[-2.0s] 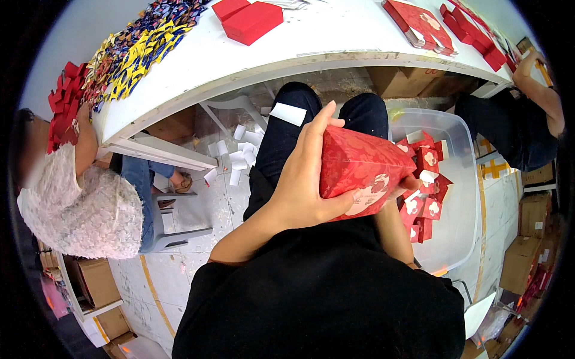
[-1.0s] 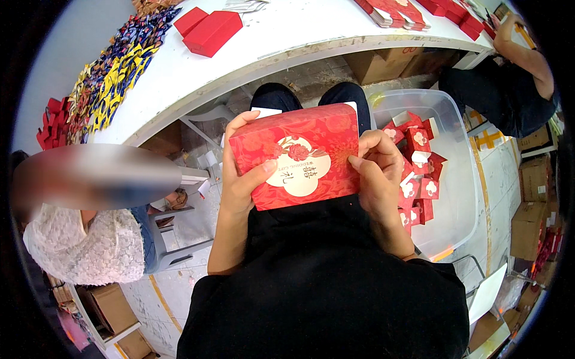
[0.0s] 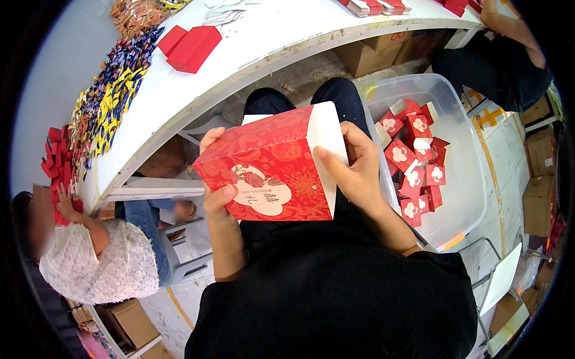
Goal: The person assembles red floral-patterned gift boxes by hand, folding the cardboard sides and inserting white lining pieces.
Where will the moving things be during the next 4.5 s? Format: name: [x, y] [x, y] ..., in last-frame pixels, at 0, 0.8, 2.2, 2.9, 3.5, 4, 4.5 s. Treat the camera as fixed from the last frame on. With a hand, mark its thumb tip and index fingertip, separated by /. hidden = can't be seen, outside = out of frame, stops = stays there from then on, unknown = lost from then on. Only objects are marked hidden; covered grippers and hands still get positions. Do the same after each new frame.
red floral gift box: [272, 165] [274, 169] [277, 158] [278, 157] stops
left hand: [231, 188]/[221, 127] [233, 189]/[223, 127] [253, 173]/[234, 123] unknown
right hand: [318, 150]/[320, 141] [325, 154]/[330, 153] [340, 163]/[333, 155] [339, 151]/[332, 144] [333, 164]/[326, 158] [337, 159]/[334, 149] [339, 164]/[330, 150]

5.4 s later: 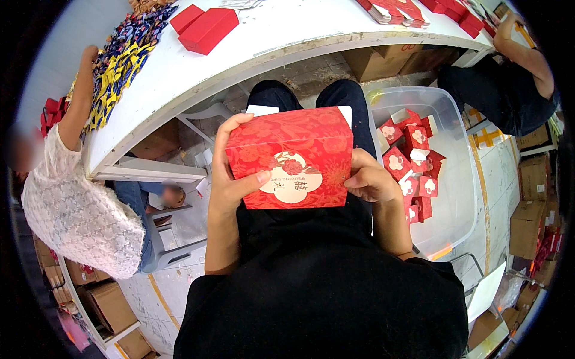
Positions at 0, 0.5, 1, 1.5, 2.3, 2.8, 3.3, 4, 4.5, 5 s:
red floral gift box: [290, 159] [279, 151] [281, 155] [272, 149] [275, 154] [273, 150] [299, 125] [415, 141] [395, 147] [395, 147]
red floral gift box: [393, 9] [393, 9] [393, 9] [393, 9] [393, 9] [393, 9] [393, 9] [393, 9] [393, 9] outside
left hand: [267, 174]/[246, 115] [255, 169]/[234, 114] [254, 170]/[238, 116] [244, 168]/[225, 115] [243, 171]/[230, 114] [239, 169]/[226, 115] [229, 139]/[220, 110] [240, 138]/[233, 115] [231, 140]/[226, 120] [232, 143]/[230, 127]
right hand: [353, 187]/[316, 163] [348, 168]/[334, 154] [336, 174]/[330, 164] [351, 150]/[349, 144] [338, 133]/[338, 129] [343, 128]/[337, 133] [341, 116]/[336, 114] [398, 146]/[391, 143] [301, 26]/[306, 20] [384, 16]/[405, 20]

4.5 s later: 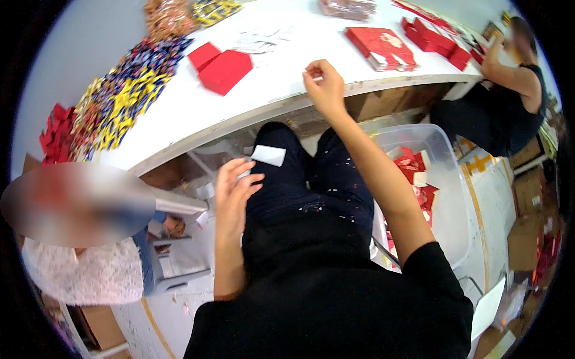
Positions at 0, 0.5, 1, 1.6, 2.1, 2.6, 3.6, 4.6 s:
red floral gift box: [381, 46] [381, 44] [387, 59] [299, 158] [320, 180] [313, 187] [320, 180] [317, 185]
left hand: [248, 179]/[242, 160] [247, 181]/[245, 166] [270, 174]/[270, 159] [271, 166]/[247, 144] [318, 192]/[294, 145] [283, 177]/[289, 160] [288, 192]/[282, 149] [299, 181]/[286, 152]
right hand: [311, 75]/[315, 70] [382, 61]/[401, 64] [394, 95]/[407, 91] [345, 192]/[371, 163] [348, 174]/[343, 146] [355, 160]/[356, 145] [342, 199]/[340, 156] [347, 180]/[337, 139]

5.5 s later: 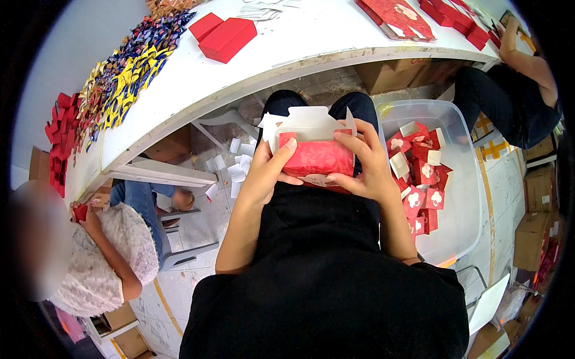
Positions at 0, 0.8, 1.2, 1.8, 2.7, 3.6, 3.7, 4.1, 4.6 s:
red floral gift box: [314, 151] [324, 148] [329, 153] [322, 156] [321, 157] [317, 155] [317, 155] [324, 159] [339, 163]
left hand: [291, 138]/[286, 126] [278, 148]/[287, 116] [309, 158]/[297, 120] [300, 149]/[299, 125] [307, 152]/[306, 130] [303, 154]/[298, 132] [302, 154]/[298, 132] [320, 190]/[321, 157] [311, 163]/[284, 110]
right hand: [329, 176]/[335, 136] [361, 173]/[368, 137] [352, 160]/[377, 135] [354, 165]/[359, 114] [342, 155]/[337, 146] [332, 152]/[335, 139] [337, 150]/[339, 140] [360, 135]/[352, 126] [418, 144]/[362, 130]

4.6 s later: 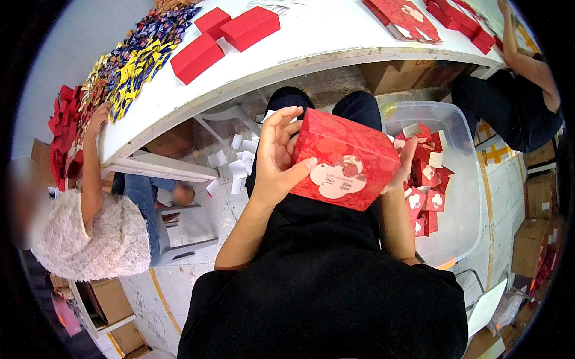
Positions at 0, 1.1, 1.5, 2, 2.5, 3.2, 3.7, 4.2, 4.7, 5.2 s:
red floral gift box: [343, 161] [358, 163] [360, 165] [354, 168] [354, 164] [370, 191] [369, 192] [368, 191] [344, 177] [329, 167]
left hand: [316, 159]/[290, 106] [350, 190]/[323, 118] [354, 197]/[318, 115] [357, 201]/[304, 109] [341, 197]/[319, 185] [361, 248]/[357, 208] [360, 248]/[343, 204] [360, 242]/[337, 188] [321, 196]/[301, 116] [310, 162]/[295, 110]
right hand: [422, 144]/[367, 128] [422, 164]/[386, 132] [426, 173]/[369, 128] unknown

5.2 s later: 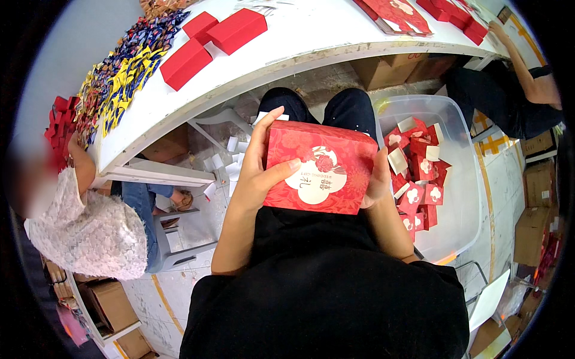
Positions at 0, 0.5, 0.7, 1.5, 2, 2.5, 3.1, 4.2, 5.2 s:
red floral gift box: [320, 167] [323, 169] [328, 164] [330, 156] [357, 208] [363, 218] [367, 225] [334, 164] [302, 148]
left hand: [299, 163]/[284, 111] [302, 162]/[285, 112] [287, 148]/[264, 125] [288, 149]/[280, 144] [354, 256]/[315, 220] [354, 274]/[336, 241] [350, 292]/[337, 243] [320, 196]/[282, 107] [253, 150]/[248, 112]
right hand: [387, 147]/[332, 138] [382, 153]/[334, 138] [387, 152]/[340, 134] [402, 155]/[342, 127] [431, 182]/[373, 135] [433, 180]/[380, 137] [425, 174]/[376, 142] [387, 133]/[356, 126] [367, 146]/[372, 164]

